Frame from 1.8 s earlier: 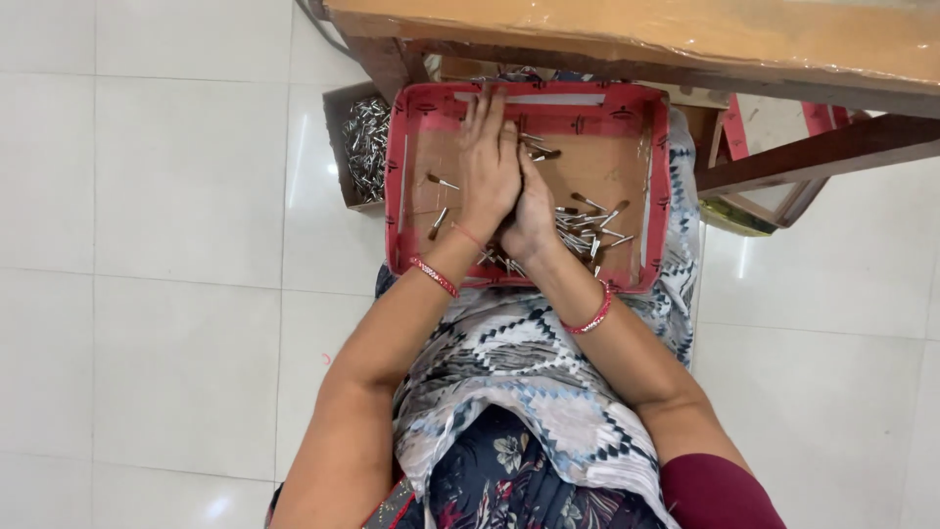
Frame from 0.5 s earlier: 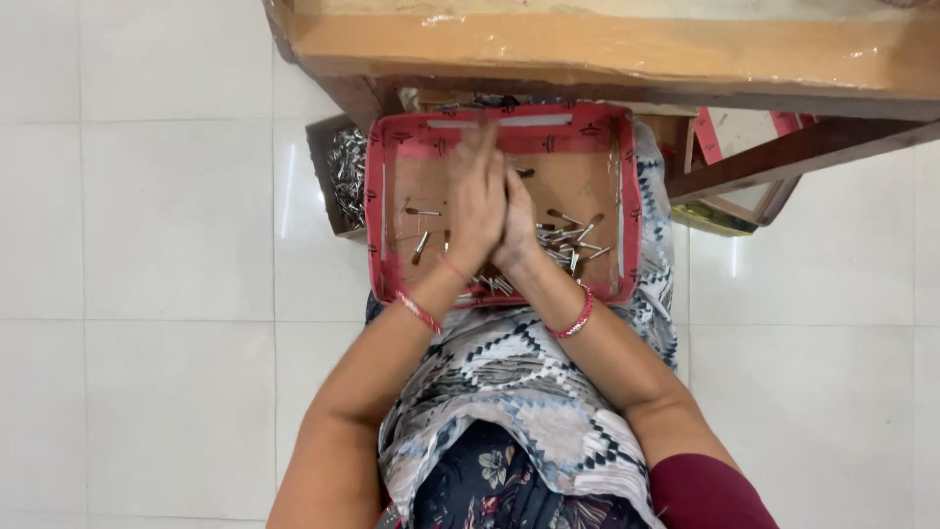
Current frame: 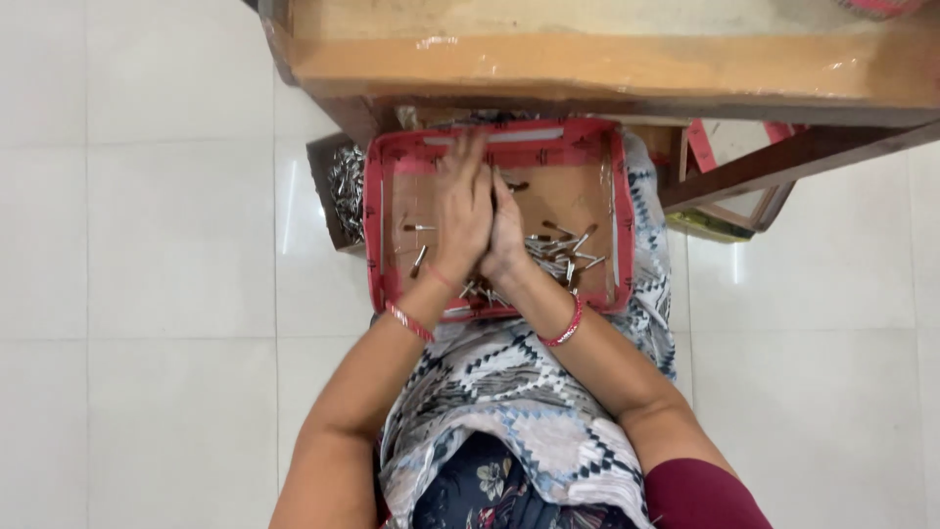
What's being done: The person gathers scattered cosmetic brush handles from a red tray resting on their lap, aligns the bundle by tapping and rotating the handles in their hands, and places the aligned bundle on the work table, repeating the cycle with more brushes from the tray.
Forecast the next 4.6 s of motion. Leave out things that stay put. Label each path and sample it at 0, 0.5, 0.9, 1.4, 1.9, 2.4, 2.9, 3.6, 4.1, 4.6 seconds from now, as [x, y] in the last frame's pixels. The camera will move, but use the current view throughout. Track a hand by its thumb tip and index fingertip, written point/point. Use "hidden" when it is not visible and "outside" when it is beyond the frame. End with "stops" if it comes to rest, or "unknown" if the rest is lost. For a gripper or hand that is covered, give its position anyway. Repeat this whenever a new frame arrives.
bundle of small silver brush heads: [489, 215] [479, 218] [483, 211] [489, 200] [490, 195] [489, 194] [490, 192] [487, 197] stops
left hand: [484, 169]/[479, 132] [471, 164]/[467, 135] [505, 182]/[504, 151] [475, 151]/[488, 134] [472, 229]/[466, 215] [458, 217]/[452, 213] [456, 219]/[450, 213] [461, 225]/[455, 219] [470, 223]/[465, 216] [473, 221]/[466, 215]
right hand: [497, 173]/[464, 160] [488, 178]/[453, 170] [507, 176]/[478, 148] [507, 173]/[474, 163] [508, 167]/[484, 156] [518, 165]/[486, 156] [525, 166]/[482, 151] [513, 169]/[476, 158] [502, 172]/[478, 167] [512, 164]/[481, 172]

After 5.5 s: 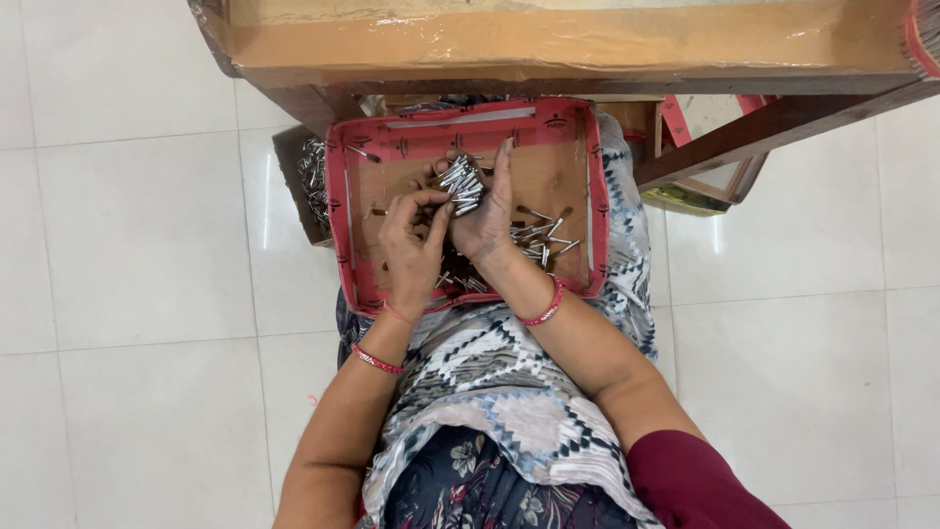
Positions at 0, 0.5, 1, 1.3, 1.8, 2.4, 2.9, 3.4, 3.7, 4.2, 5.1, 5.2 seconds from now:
bundle of small silver brush heads: [461, 185] [461, 190] [452, 196] [449, 196] [468, 201] [489, 206] [500, 202] [490, 194] [485, 196] [466, 194] stops
left hand: [449, 207]/[443, 197] [422, 196]/[414, 175] [402, 161]/[402, 126] [390, 159]/[407, 124] [479, 177]/[480, 144] [485, 147]/[479, 114] [491, 139]/[482, 104] [473, 134]/[467, 101] [475, 144]/[471, 113] [453, 139]/[450, 109] [458, 142]/[451, 104] [453, 141]/[442, 104]
right hand: [512, 145]/[455, 157] [487, 152]/[461, 160] [467, 164]/[448, 162] [472, 164]/[446, 163] [482, 171]/[455, 143] [502, 158]/[472, 135] [512, 156]/[486, 131] [498, 141]/[463, 121] [487, 144]/[461, 125] [468, 134]/[436, 120] [473, 142]/[443, 125] [470, 141]/[440, 128]

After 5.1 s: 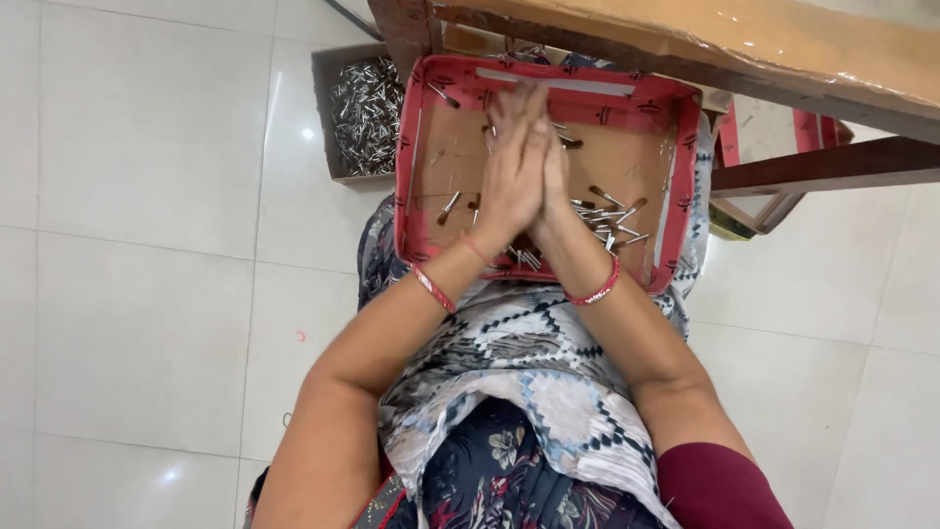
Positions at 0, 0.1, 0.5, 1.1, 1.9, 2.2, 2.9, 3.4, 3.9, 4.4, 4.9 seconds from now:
bundle of small silver brush heads: [524, 173] [524, 173] [517, 172] [506, 170] [496, 184] [497, 183] [500, 180] [505, 178] [512, 187] [516, 186] hidden
left hand: [536, 116]/[536, 74] [531, 114]/[528, 72] [539, 124]/[539, 83] [519, 109]/[517, 70] [519, 123]/[523, 87] [526, 138]/[532, 101] [519, 118]/[521, 84] stops
right hand: [546, 121]/[517, 95] [541, 119]/[511, 98] [542, 121]/[515, 88] [523, 124]/[499, 101] [519, 134]/[487, 122] [524, 129]/[500, 105] [524, 132]/[494, 109] [527, 128]/[498, 107] [530, 132]/[506, 109] stops

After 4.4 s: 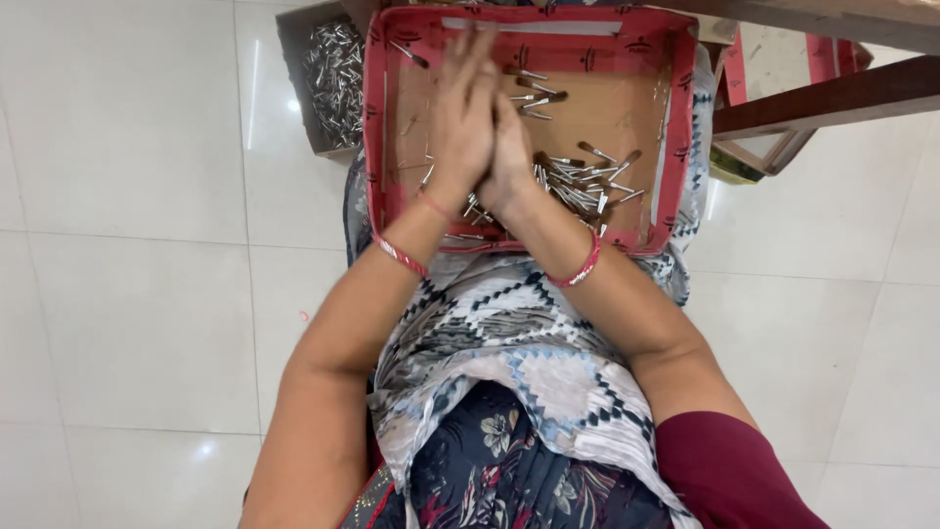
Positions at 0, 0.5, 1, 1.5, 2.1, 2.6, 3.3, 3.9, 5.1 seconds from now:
bundle of small silver brush heads: [492, 147] hidden hidden hidden [486, 127] [503, 135] [508, 129] [513, 124] hidden
left hand: [485, 68]/[485, 27] [486, 67]/[484, 23] [478, 63]/[475, 19] [485, 63]/[482, 19] [494, 81]/[500, 40] [501, 81]/[506, 41] [520, 92]/[521, 49] [505, 71]/[503, 30] [561, 97]/[567, 51]
right hand: [501, 83]/[471, 54] [497, 83]/[473, 55] [500, 89]/[473, 65] [500, 77]/[472, 53] [520, 79]/[478, 66] [542, 76]/[492, 59] [546, 71]/[490, 49] [550, 69]/[496, 58] [598, 66]/[527, 42]

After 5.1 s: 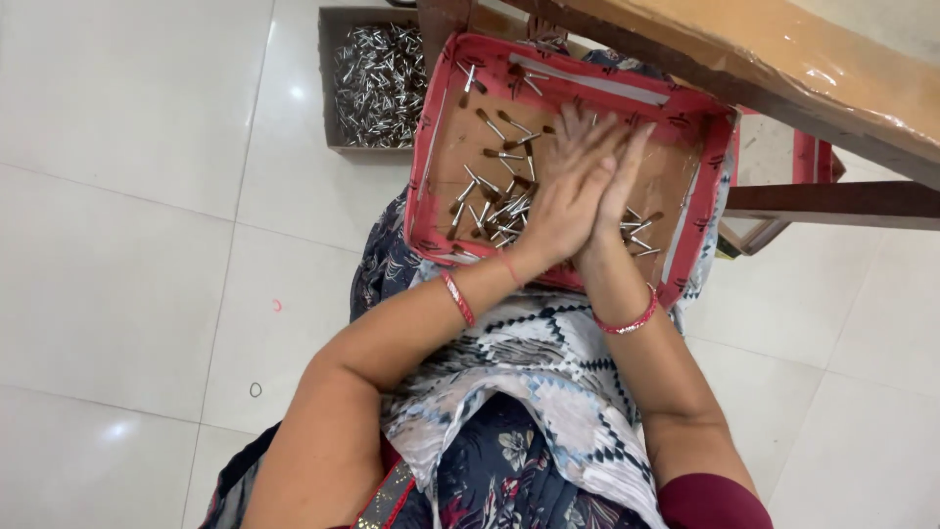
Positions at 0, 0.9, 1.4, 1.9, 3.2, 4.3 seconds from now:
left hand: [603, 156]/[616, 118] [648, 156]/[653, 115] [646, 157]/[655, 120] [651, 147]/[653, 109] [635, 204]/[646, 163] [542, 261]/[526, 249]
right hand: [642, 139]/[578, 99] [689, 161]/[639, 117] [686, 168]/[629, 129] [687, 166]/[634, 120] [715, 160]/[654, 127] [552, 274]/[557, 255]

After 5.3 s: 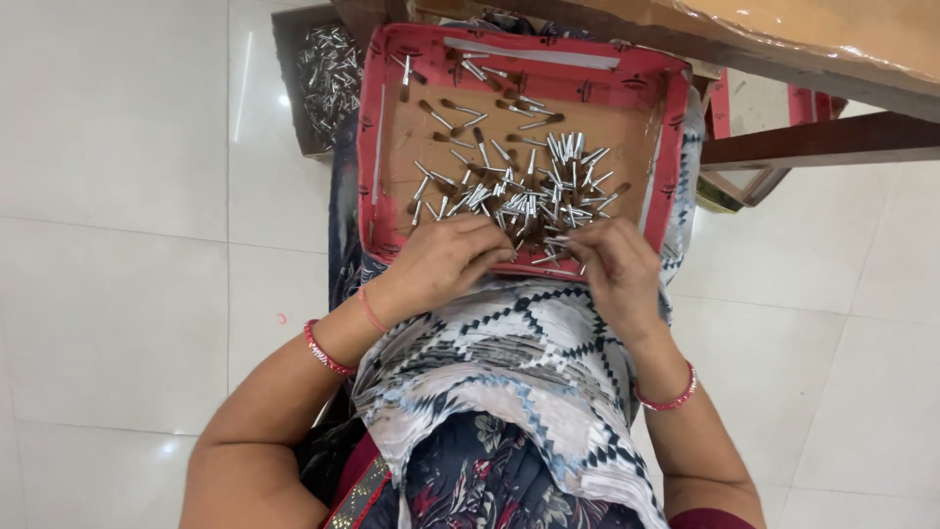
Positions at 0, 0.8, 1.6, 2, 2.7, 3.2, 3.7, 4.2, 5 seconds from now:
single silver brush head with brown bristles: hidden hidden hidden [495, 228] [514, 250] [543, 242] [529, 235] hidden hidden
left hand: [504, 261]/[505, 254] [511, 247]/[509, 242] [545, 273]/[562, 255] [492, 234]/[504, 223] [518, 258]/[520, 247] [535, 249]/[542, 220] [521, 262]/[529, 217] [512, 144]/[529, 118] [556, 224]/[562, 193]
right hand: [574, 245]/[574, 238] [528, 288]/[538, 250] [620, 268]/[615, 268] [615, 259]/[600, 246] [533, 265]/[541, 239] [553, 258]/[553, 241] [539, 268]/[539, 256] [556, 275]/[554, 237] [572, 235]/[582, 219]

